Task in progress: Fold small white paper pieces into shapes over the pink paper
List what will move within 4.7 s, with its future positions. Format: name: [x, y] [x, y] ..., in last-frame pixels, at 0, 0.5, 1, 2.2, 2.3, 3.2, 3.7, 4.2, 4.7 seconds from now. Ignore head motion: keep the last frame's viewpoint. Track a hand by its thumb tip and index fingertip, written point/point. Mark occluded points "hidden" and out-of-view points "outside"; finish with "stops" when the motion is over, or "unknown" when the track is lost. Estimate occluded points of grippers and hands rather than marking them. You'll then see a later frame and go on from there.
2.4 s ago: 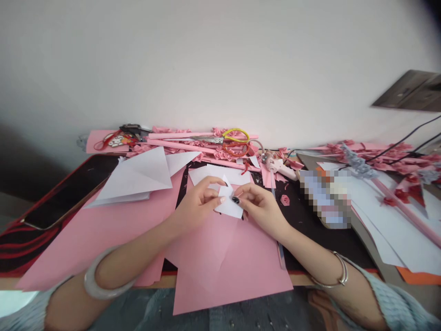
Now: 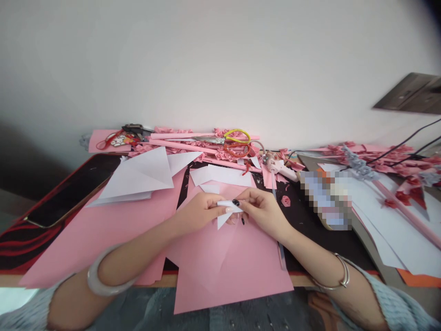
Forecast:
small white folded paper: [227, 211] [228, 208] [227, 210] [227, 214] [226, 214] [227, 208] [220, 189] [231, 203] [235, 205]
left hand: [232, 209]/[237, 213] [229, 207]/[233, 212] [231, 212]/[236, 214] [227, 206]/[231, 212] [226, 206]/[231, 212] [225, 202]/[229, 207] [212, 186]/[215, 189] [231, 211]/[231, 202] [226, 200]/[228, 190]
right hand: [236, 201]/[237, 204] [239, 197]/[244, 206] [238, 200]/[245, 208] [238, 209]/[241, 215] [239, 209]/[239, 215] [241, 205]/[233, 209] [256, 187]/[250, 190] [236, 208]/[235, 205] [241, 201]/[230, 202]

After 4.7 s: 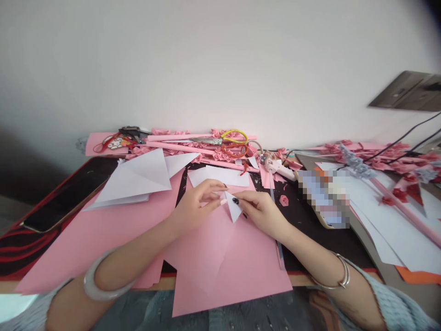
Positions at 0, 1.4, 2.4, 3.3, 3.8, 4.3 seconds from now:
left hand: [224, 201]/[226, 190] [220, 201]/[226, 207] [227, 200]/[226, 200] [227, 199]/[228, 197] [226, 199]/[228, 195] [223, 197]/[223, 195]
right hand: [239, 201]/[228, 202] [240, 203]/[235, 209] [234, 203]/[233, 205] [238, 201]/[235, 198] [237, 200]/[232, 194] [246, 200]/[234, 197]

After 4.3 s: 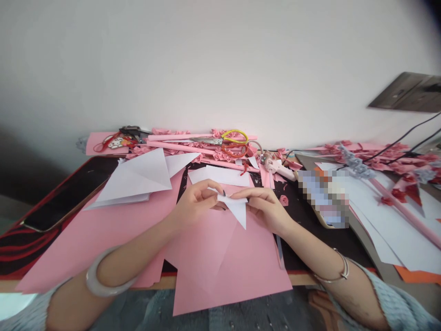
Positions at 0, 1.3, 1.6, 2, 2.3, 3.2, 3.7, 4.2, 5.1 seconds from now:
small white folded paper: [236, 206] [219, 193] [228, 199] [228, 197] [223, 195] [235, 196] [231, 205] [228, 200] [227, 203]
left hand: [223, 196]/[223, 195] [212, 193]/[218, 195] [218, 199]/[226, 200] [217, 198]/[225, 199] [208, 190]/[216, 188] [221, 200]/[226, 184] [221, 198]/[225, 197] [219, 191]/[223, 184] [222, 199]/[228, 202]
right hand: [246, 200]/[234, 197] [254, 187]/[246, 186] [241, 199]/[234, 197] [244, 199]/[237, 203] [248, 195]/[241, 200] [247, 193]/[239, 190] [233, 207]/[230, 196] [238, 202]/[232, 190] [237, 200]/[229, 202]

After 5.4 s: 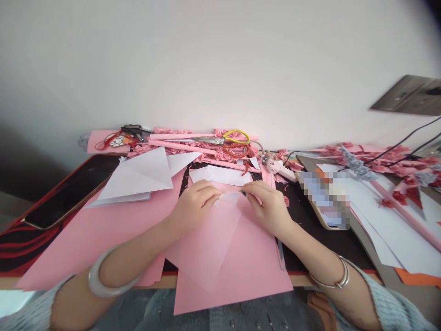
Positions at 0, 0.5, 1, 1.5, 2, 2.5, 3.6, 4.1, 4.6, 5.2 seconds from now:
small white folded paper: [232, 196] [233, 201] [234, 203] [231, 213] [228, 205] [231, 192] [230, 196] stops
left hand: [217, 193]/[222, 198] [220, 195]/[226, 198] [223, 199]/[226, 199] [229, 215]/[234, 212] [224, 199]/[228, 201] [217, 195]/[222, 200] [223, 200]/[232, 190] [224, 201]/[230, 204] [225, 198]/[228, 202] [226, 199]/[226, 205]
right hand: [251, 191]/[242, 192] [244, 198]/[238, 202] [244, 197]/[239, 197] [234, 209]/[232, 205] [241, 201]/[232, 203] [254, 190]/[245, 189] [240, 198]/[236, 192] [247, 193]/[237, 188] [239, 205]/[231, 187] [247, 195]/[236, 189]

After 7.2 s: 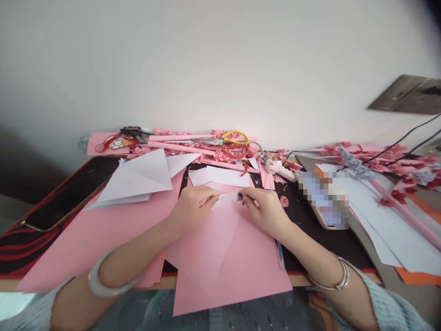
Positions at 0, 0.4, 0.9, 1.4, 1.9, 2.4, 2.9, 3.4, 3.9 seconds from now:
left hand: [216, 195]/[221, 199] [221, 197]/[227, 202] [225, 201]/[227, 183] [223, 195]/[225, 195] [223, 197]/[227, 197] [218, 199]/[226, 203] [222, 200]/[228, 200] [213, 191]/[219, 193] [226, 201]/[229, 189]
right hand: [249, 196]/[240, 198] [239, 192]/[232, 199] [238, 198]/[235, 192] [241, 200]/[231, 197] [236, 201]/[234, 202] [241, 200]/[232, 204] [241, 199]/[232, 202] [254, 187]/[246, 186] [238, 200]/[229, 191]

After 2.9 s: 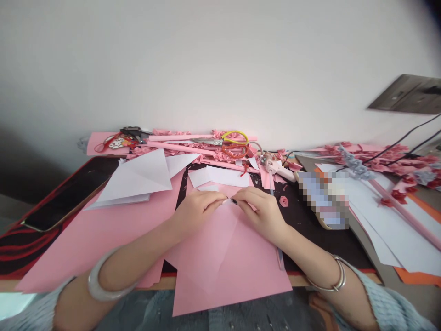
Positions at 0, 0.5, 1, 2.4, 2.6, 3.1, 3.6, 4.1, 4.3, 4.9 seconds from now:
small white folded paper: [227, 200] [219, 193] [224, 196] [229, 212] [228, 213] [228, 213] [227, 212] [229, 213] [228, 213] [227, 208]
left hand: [221, 200]/[227, 200] [212, 191]/[218, 193] [225, 201]/[228, 190] [217, 207]/[220, 212] [216, 208]/[219, 214] [217, 208]/[219, 214] [216, 208]/[219, 214] [218, 207]/[221, 209] [216, 208]/[221, 208] [215, 205]/[223, 199]
right hand: [241, 199]/[231, 202] [253, 187]/[245, 186] [237, 200]/[228, 191] [234, 199]/[236, 204] [233, 200]/[236, 205] [233, 201]/[236, 207] [235, 202]/[237, 208] [236, 202]/[239, 208] [235, 203]/[237, 208] [234, 200]/[236, 205]

